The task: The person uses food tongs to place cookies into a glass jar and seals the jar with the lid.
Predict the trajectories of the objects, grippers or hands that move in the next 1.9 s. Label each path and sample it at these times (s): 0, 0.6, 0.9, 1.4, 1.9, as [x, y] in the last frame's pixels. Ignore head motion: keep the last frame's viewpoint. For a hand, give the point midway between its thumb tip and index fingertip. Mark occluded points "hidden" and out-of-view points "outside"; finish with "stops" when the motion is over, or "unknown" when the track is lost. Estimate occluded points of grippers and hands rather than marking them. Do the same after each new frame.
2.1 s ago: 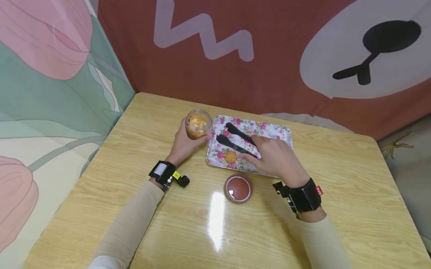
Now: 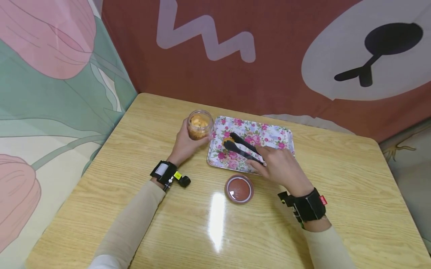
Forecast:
black-tipped metal tongs: [253, 153] [237, 133] [226, 130] [229, 130] [239, 128]
small round golden cookie: [228, 140] [213, 117] [203, 114] hidden hidden
right hand: [253, 156] [236, 137] [227, 135] [230, 134] [239, 133]

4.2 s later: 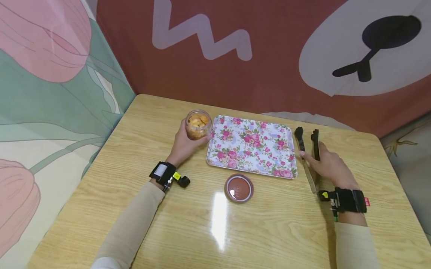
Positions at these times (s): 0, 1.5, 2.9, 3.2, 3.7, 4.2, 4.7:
clear glass cookie jar: [198, 126] [197, 125] [231, 153] [240, 177] [240, 184] stops
round reddish-brown lid: [238, 188] [238, 189] [261, 149] [254, 171] [252, 178] stops
left hand: [202, 126] [203, 126] [240, 156] [250, 182] [251, 186] stops
right hand: [315, 147] [230, 190] [272, 162] [255, 171] [251, 181] [251, 189] [248, 187]

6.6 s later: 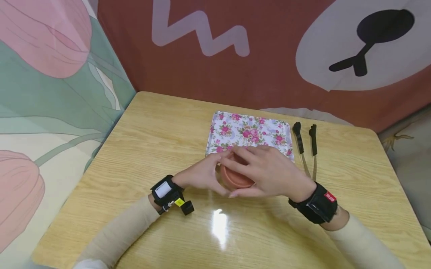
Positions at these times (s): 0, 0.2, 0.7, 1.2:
clear glass cookie jar: [230, 177] [230, 176] [229, 168] [208, 134]
round reddish-brown lid: [238, 170] [239, 169] [236, 161] [211, 126]
left hand: [242, 176] [243, 174] [242, 167] [221, 133]
right hand: [227, 178] [228, 175] [230, 158] [252, 144]

